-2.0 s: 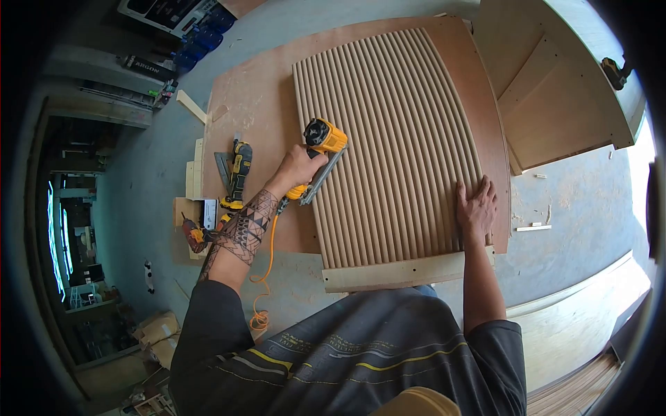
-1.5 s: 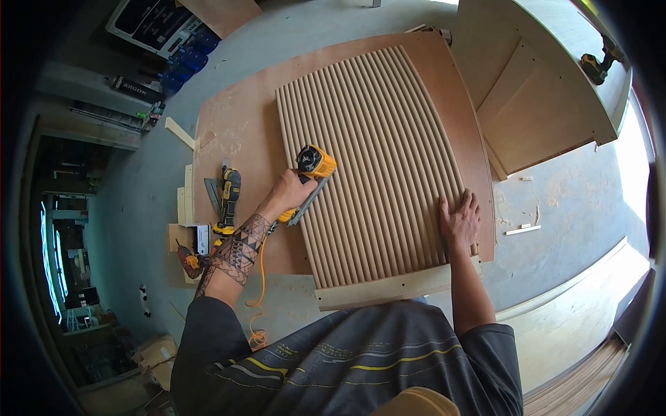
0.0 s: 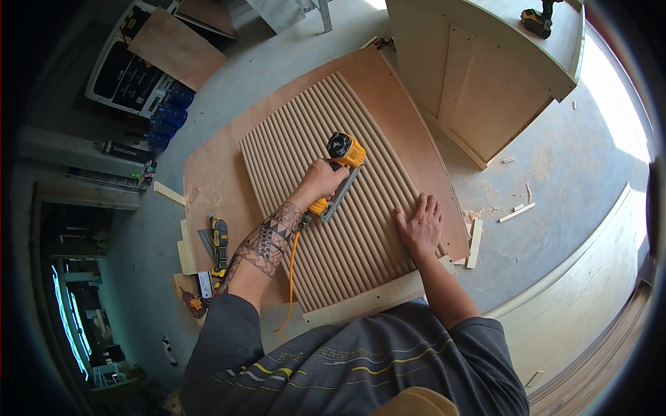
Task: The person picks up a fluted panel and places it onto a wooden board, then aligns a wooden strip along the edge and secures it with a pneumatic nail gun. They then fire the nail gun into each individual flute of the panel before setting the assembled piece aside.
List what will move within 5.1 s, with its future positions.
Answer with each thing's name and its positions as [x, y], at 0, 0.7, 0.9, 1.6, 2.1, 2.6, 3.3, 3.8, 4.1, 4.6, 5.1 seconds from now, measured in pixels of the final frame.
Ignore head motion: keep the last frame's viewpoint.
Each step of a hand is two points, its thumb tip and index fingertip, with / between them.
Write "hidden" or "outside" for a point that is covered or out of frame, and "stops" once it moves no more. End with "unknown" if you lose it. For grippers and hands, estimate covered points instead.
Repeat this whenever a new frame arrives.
yellow pneumatic nail gun: [338, 172] [268, 247] [249, 268] [241, 262] stops
fluted panel assembled on backing board: [331, 198] [331, 198] [331, 198] [332, 194] [331, 211] [302, 225] [179, 347] [171, 369] [185, 381] [236, 391] [247, 400]
orange air hose: [291, 281] [274, 336] [271, 345] [268, 323] stops
left hand: [344, 170]/[338, 183] [275, 245]/[270, 240] [255, 263]/[251, 260] [275, 275]/[266, 269] [312, 293]/[314, 295] [268, 329]/[275, 332] outside/[209, 408] outside outside outside outside
right hand: [401, 209]/[426, 194] [401, 210]/[425, 194] [401, 211]/[424, 194] [433, 223]/[449, 206] [413, 185]/[427, 188] [350, 207]/[354, 208] [191, 332]/[200, 311] [156, 334]/[160, 319] [165, 345]/[173, 336] [217, 363]/[225, 358] [232, 377]/[236, 376]

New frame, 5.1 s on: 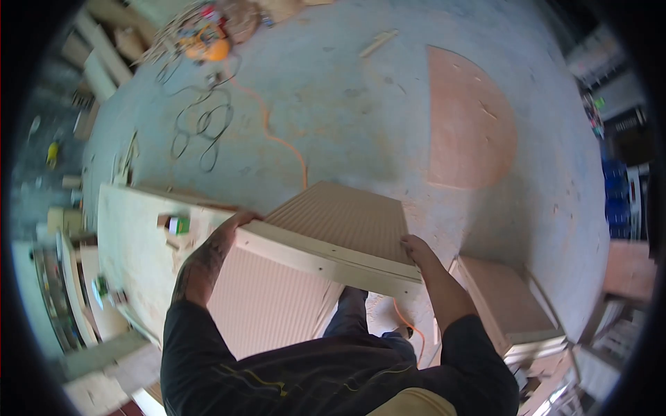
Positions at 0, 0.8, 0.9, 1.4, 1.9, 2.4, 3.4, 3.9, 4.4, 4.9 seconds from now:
fluted panel assembled on backing board: [333, 234] [313, 227] stops
plywood board with edge strip: [505, 302] [505, 302] [505, 302] [521, 310] [527, 302] [558, 307] outside outside outside outside
left hand: [254, 215]/[261, 218] [230, 194]/[229, 197] [250, 178]/[248, 173] [509, 337]/[506, 323] [530, 338]/[521, 326] [560, 372]/[557, 359] outside outside outside [292, 367]/[279, 366]
right hand: [399, 240]/[395, 241] [384, 245]/[377, 249] [405, 267]/[398, 270] [455, 379]/[449, 374] [459, 382]/[452, 374] [554, 354]/[539, 321] outside outside outside [419, 413]/[424, 407]

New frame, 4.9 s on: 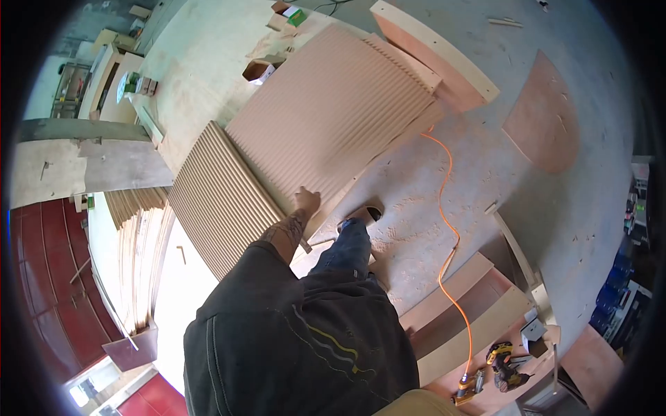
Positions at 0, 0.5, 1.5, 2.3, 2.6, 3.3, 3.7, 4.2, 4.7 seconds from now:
fluted panel: [328, 114] [329, 120] [401, 169] [535, 336] outside [405, 407] [418, 395] [417, 389] [414, 396]
left hand: [321, 194]/[303, 189] [301, 189]/[284, 203] [270, 188]/[271, 190] [551, 334]/[562, 301] [550, 400]/[559, 382] [437, 410]/[437, 404] [440, 401]/[441, 394] [432, 396]/[439, 394] [430, 399]/[435, 397]
right hand: [428, 325]/[429, 325] [411, 229]/[410, 235] [406, 213]/[395, 213] outside outside outside outside outside outside

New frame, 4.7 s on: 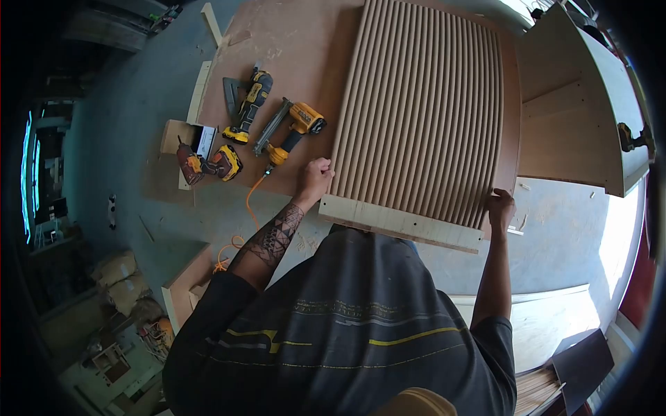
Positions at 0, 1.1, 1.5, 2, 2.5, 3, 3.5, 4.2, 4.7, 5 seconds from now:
yellow pneumatic nail gun: [289, 131] [289, 131] [293, 125] [296, 99] [466, 200] [483, 223] [483, 226] [437, 192] [432, 183] [458, 194]
fluted panel: [421, 114] [413, 110] [423, 121] [448, 127] [457, 125] [463, 124] [467, 123] [456, 122] stops
orange air hose: [249, 203] [249, 203] [251, 205] [255, 210] [379, 243] [404, 236] hidden hidden hidden hidden
left hand: [333, 171]/[329, 161] [326, 178]/[327, 167] [296, 146]/[284, 121] [304, 122]/[293, 114] [460, 219]/[457, 208] [478, 235]/[473, 226] [477, 238]/[472, 229] [435, 213]/[432, 202] [430, 201]/[427, 191] [454, 215]/[451, 201]
right hand: [493, 195]/[495, 189] [492, 195]/[495, 193] [487, 194]/[491, 192] [486, 196]/[486, 191] [487, 192]/[485, 191] [487, 195]/[486, 192] [487, 195]/[486, 191] [485, 198]/[485, 193] [484, 187]/[487, 183] [486, 165]/[492, 160]

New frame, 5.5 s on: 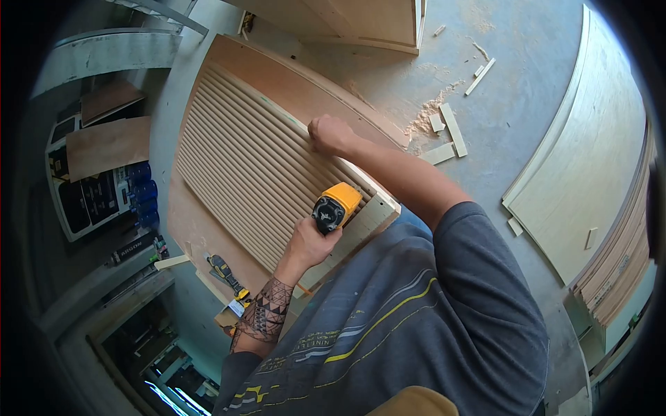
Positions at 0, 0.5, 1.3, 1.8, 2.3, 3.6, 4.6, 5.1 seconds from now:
yellow pneumatic nail gun: [334, 209] [336, 206] [261, 232] [163, 186] [188, 97] [192, 99] [195, 87] [194, 87]
orange air hose: [304, 290] [295, 299] [281, 312] [217, 281] [225, 211] [226, 212] [230, 204] [227, 204]
left hand: [336, 230]/[333, 222] [342, 225]/[338, 218] [271, 240]/[271, 234] [170, 185]/[173, 178] [189, 89]/[192, 94] [193, 91]/[196, 97] [197, 79]/[199, 84] [197, 80]/[198, 85]
right hand: [315, 144]/[315, 139] [312, 139]/[310, 143] [312, 138]/[314, 134] [249, 96]/[252, 92] stops

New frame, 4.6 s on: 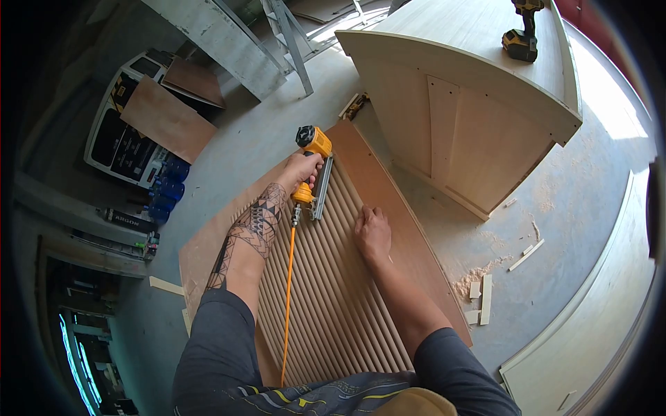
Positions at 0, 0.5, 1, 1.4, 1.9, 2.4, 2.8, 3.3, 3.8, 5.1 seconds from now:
yellow pneumatic nail gun: [313, 166] [313, 166] [307, 160] [308, 159] [307, 165] [337, 221] [336, 221] [339, 223] [358, 260] [386, 333]
orange air hose: [287, 307] [286, 306] [285, 298] [283, 296] [285, 304] [302, 351] [302, 353] [304, 355] [307, 374] [316, 402]
left hand: [321, 160]/[319, 166] [320, 161]/[318, 168] [316, 153]/[313, 160] [316, 152]/[314, 159] [315, 161]/[313, 169] [343, 218]/[344, 224] [345, 219]/[342, 229] [347, 222]/[343, 230] [365, 261]/[358, 272] [393, 343]/[386, 331]
right hand: [363, 216]/[365, 213] [363, 216]/[365, 213] [363, 217]/[365, 213] [364, 217]/[365, 215] [364, 216]/[366, 213] [395, 267]/[399, 259] [400, 293]/[400, 292] [401, 292]/[401, 292] [401, 293]/[400, 293] [454, 334]/[454, 329]

